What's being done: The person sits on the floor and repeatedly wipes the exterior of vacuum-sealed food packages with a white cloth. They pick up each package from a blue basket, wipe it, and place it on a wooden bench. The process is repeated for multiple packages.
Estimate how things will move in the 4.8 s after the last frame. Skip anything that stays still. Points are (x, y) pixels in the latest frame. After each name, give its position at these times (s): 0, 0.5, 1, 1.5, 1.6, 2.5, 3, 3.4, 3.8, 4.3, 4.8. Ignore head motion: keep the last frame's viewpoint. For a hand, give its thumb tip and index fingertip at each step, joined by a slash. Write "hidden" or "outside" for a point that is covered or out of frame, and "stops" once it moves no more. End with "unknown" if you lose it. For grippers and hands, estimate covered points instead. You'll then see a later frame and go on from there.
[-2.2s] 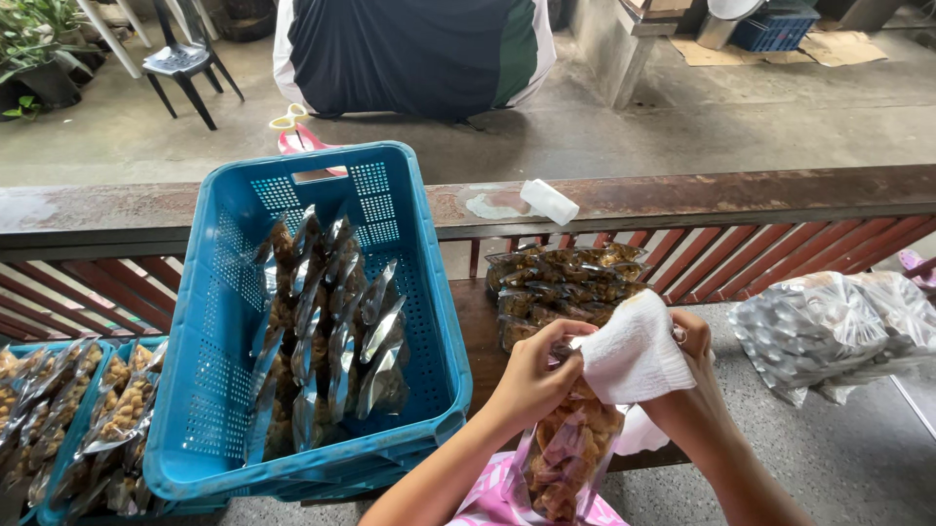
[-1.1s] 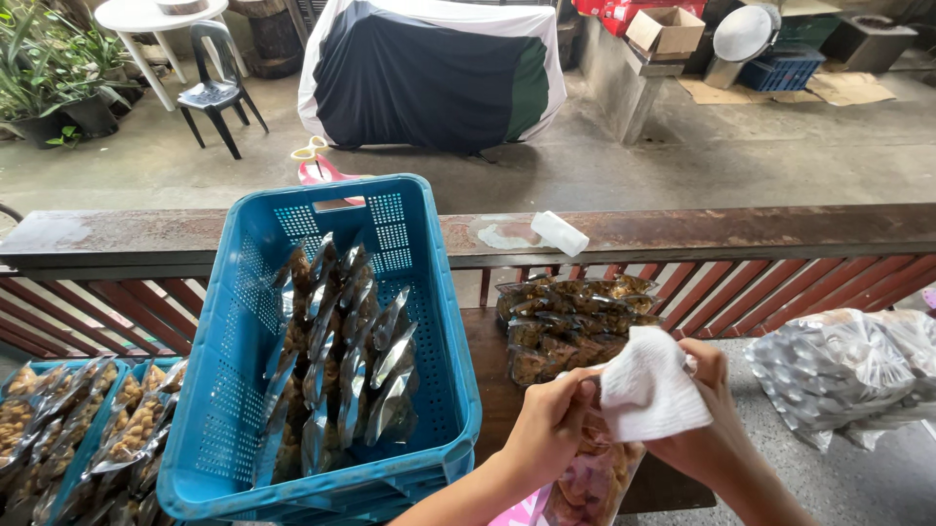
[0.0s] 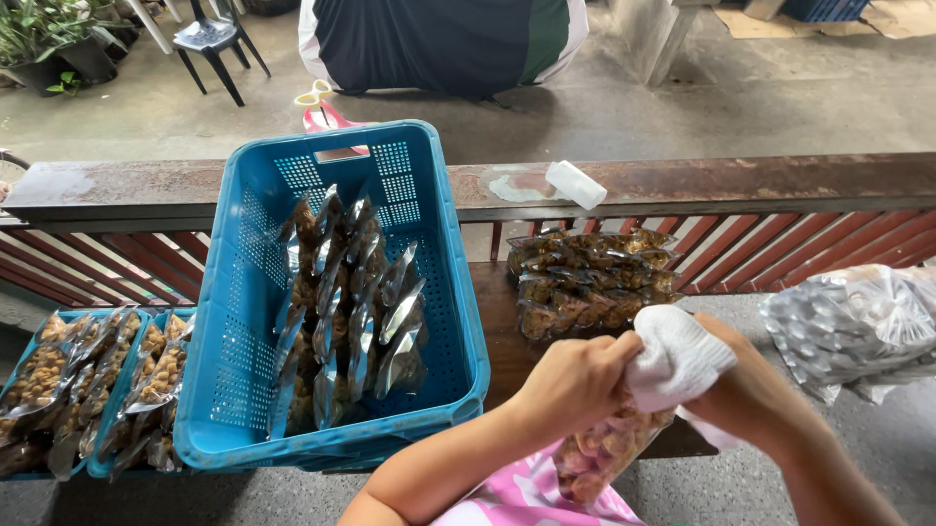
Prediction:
white cloth: (676, 359) (693, 371) (702, 373) (697, 376) (671, 392) (618, 330) (600, 361) (617, 343) (653, 408) (649, 396) (631, 355)
clear foil snack pouch: (607, 438) (570, 401) (588, 407) (641, 386) (654, 350) (610, 328) (574, 304) (566, 296) (580, 309) (634, 305) (620, 311)
left hand: (626, 377)/(633, 350) (586, 330)/(594, 321) (583, 327)/(601, 311) (636, 318)/(629, 290) (659, 349)/(635, 296) (594, 349)/(602, 295) (554, 334)/(574, 294) (540, 338)/(553, 301) (505, 297)/(545, 284) (577, 294)/(617, 274) (607, 335)/(610, 287)
right hand: (654, 391)/(663, 353) (657, 397)/(662, 359) (671, 377)/(683, 344) (692, 375)/(653, 345) (674, 382)/(652, 348) (603, 361)/(632, 313) (572, 369)/(590, 333) (573, 362)/(595, 329) (615, 383)/(647, 351) (593, 418)/(630, 365) (607, 368)/(649, 321)

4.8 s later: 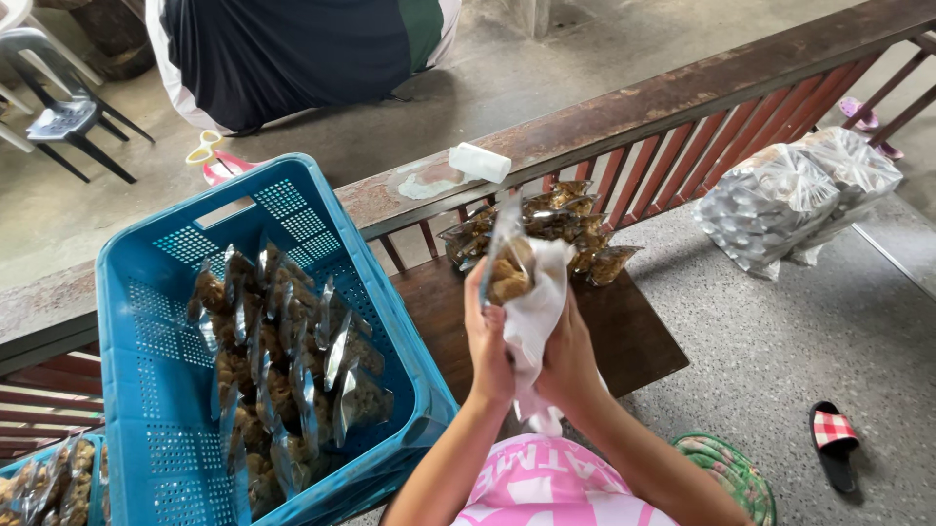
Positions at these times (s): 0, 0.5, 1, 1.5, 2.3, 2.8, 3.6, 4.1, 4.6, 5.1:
white cloth: (537, 314) (671, 332) (630, 323) (637, 324) (667, 322) (697, 319) (712, 325) (715, 323) (716, 322) (709, 313)
clear foil snack pouch: (509, 278) (561, 342) (577, 381) (587, 380) (601, 377) (620, 378) (623, 380) (622, 381) (620, 379) (622, 372)
left hand: (489, 310)/(494, 257) (528, 296)/(553, 277) (588, 327)/(581, 297) (604, 319)/(597, 295) (594, 320)/(583, 305) (653, 310)/(649, 294) (664, 310)/(656, 291) (662, 314)/(653, 299) (692, 310)/(691, 289) (650, 306)/(641, 291)
right hand: (521, 334)/(541, 276) (637, 319)/(639, 313) (619, 314)/(607, 302) (622, 317)/(615, 296) (664, 319)/(649, 308) (686, 314)/(679, 296) (700, 314)/(691, 298) (702, 315)/(699, 300) (697, 308)/(699, 291) (698, 306)/(700, 293)

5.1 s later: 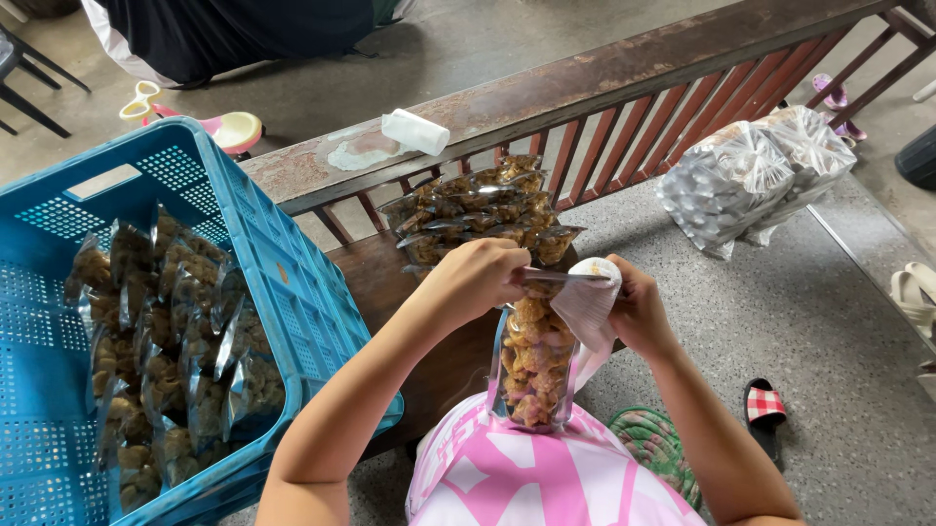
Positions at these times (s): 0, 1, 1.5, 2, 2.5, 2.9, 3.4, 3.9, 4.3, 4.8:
white cloth: (589, 304) (664, 332) (648, 435) (587, 324) (437, 287) (371, 335) (385, 314) (460, 333) (475, 350) (473, 320)
clear foil snack pouch: (535, 355) (520, 292) (516, 265) (513, 255) stops
clear foil snack pouch: (228, 292) (228, 292) (228, 292) (228, 292) (228, 292) (228, 292) (197, 258) (141, 317) (378, 377) (403, 388)
left hand: (521, 296)/(511, 280) (517, 267)/(518, 268) (525, 241)/(524, 245) (574, 325)/(594, 305) (325, 224)/(327, 235) (166, 284)/(151, 280) (153, 272)/(139, 272) outside (348, 288)/(343, 281) (373, 317)/(365, 286)
right hand: (580, 295)/(583, 283) (711, 322)/(714, 316) (656, 393)/(677, 388) (580, 332)/(608, 304) (455, 342)/(448, 328) (343, 344)/(345, 336) (379, 346)/(378, 335) (412, 346)/(409, 328) (455, 348)/(453, 326) (442, 345)/(439, 313)

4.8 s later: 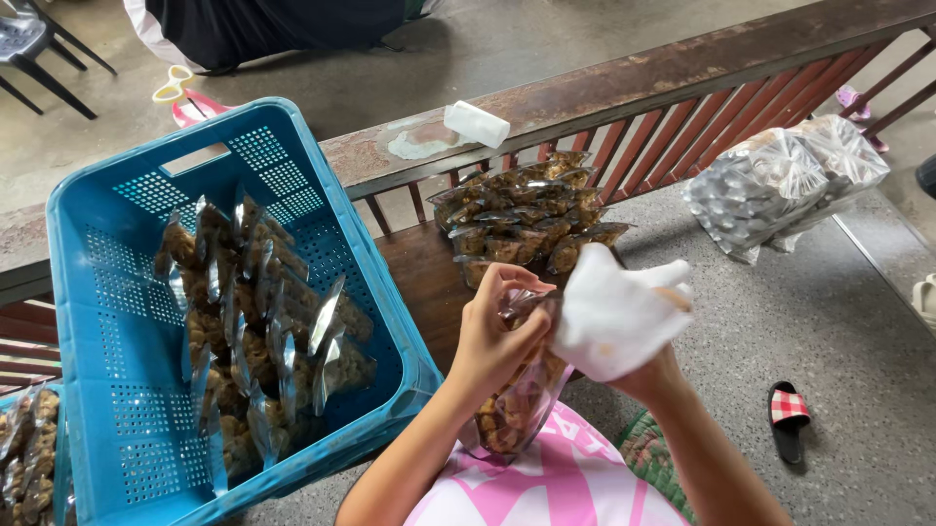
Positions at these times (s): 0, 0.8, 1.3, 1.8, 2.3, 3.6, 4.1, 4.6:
white cloth: (614, 314) (572, 299) (548, 302) (563, 290) (590, 282) (590, 320) (595, 322) (538, 299)
clear foil snack pouch: (521, 377) (510, 386) (505, 393) (509, 382) (516, 373) (511, 376) (516, 340) (515, 287)
left hand: (541, 308)/(529, 279) (508, 315)/(528, 269) (516, 299)/(530, 266) (512, 290)/(526, 274) (499, 295)/(498, 296) (489, 308)/(496, 298) (470, 264)/(480, 243) (515, 264)/(515, 239)
right hand: (578, 337)/(583, 306) (558, 325)/(545, 287) (539, 341)/(533, 299) (548, 329)/(546, 286) (588, 312)/(586, 294) (580, 349)/(573, 322) (573, 324)/(567, 291) (554, 332)/(522, 299)

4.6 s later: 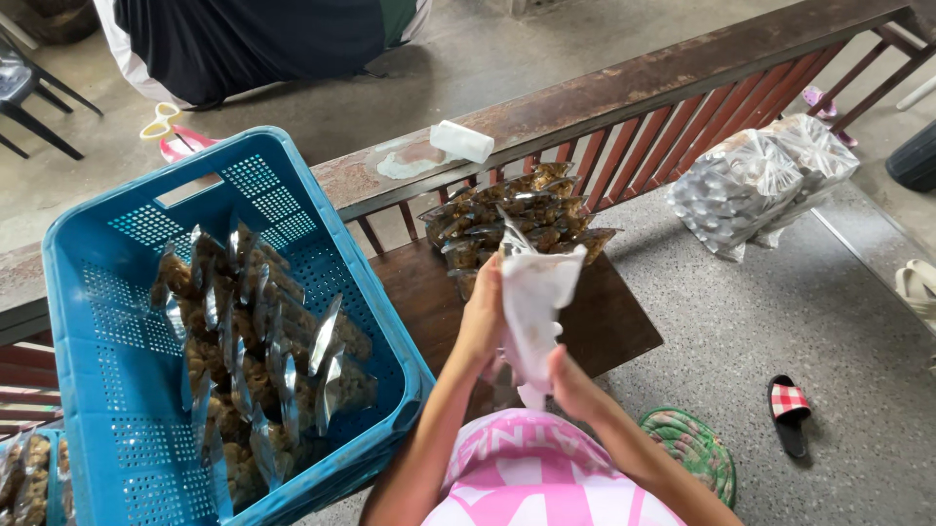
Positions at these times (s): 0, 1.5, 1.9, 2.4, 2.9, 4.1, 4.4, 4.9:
white cloth: (535, 310) (518, 277) (530, 299) (573, 333) (555, 259) (607, 364) (590, 336) (595, 317)
clear foil snack pouch: (512, 300) (479, 263) (476, 256) (525, 261) (521, 280) (558, 305) (553, 286) (540, 265)
left hand: (511, 277)/(509, 253) (474, 286)/(476, 276) (461, 265)/(469, 260) (488, 257)/(477, 232) (506, 284)/(506, 253) (565, 307)/(548, 282) (561, 285)/(546, 271) (559, 265)/(537, 263)
right hand: (553, 341)/(520, 311) (503, 303)/(502, 289) (513, 331)/(519, 309) (546, 360)/(561, 326) (516, 295)/(534, 250) (564, 329)/(568, 307) (574, 319)/(578, 299) (572, 307)/(571, 301)

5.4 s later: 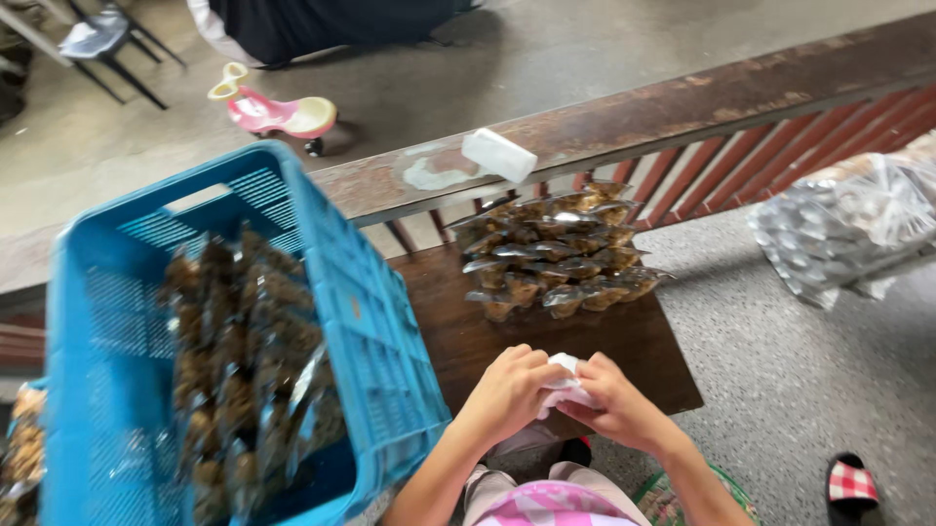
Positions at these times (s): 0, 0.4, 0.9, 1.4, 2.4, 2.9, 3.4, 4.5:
white cloth: (566, 384) (405, 427) (430, 405) (433, 425) (661, 444) (689, 471) (616, 485) (616, 471)
clear foil snack pouch: (295, 418) (295, 418) (316, 353) (269, 312) (549, 480) (564, 489) (564, 486) outside
left hand: (553, 393)/(565, 380) (327, 391)/(336, 376) (298, 376)/(286, 364) (234, 290)/(230, 308) (560, 404)/(541, 383) (575, 396)/(575, 391) (571, 409)/(559, 385) (558, 442)/(583, 412)
right hand: (565, 410)/(565, 396) (483, 405)/(456, 409) (414, 372)/(399, 373) (432, 370)/(421, 359) (676, 424)/(663, 382) (699, 446)/(674, 404) (647, 430)/(674, 382) (613, 473)/(603, 439)

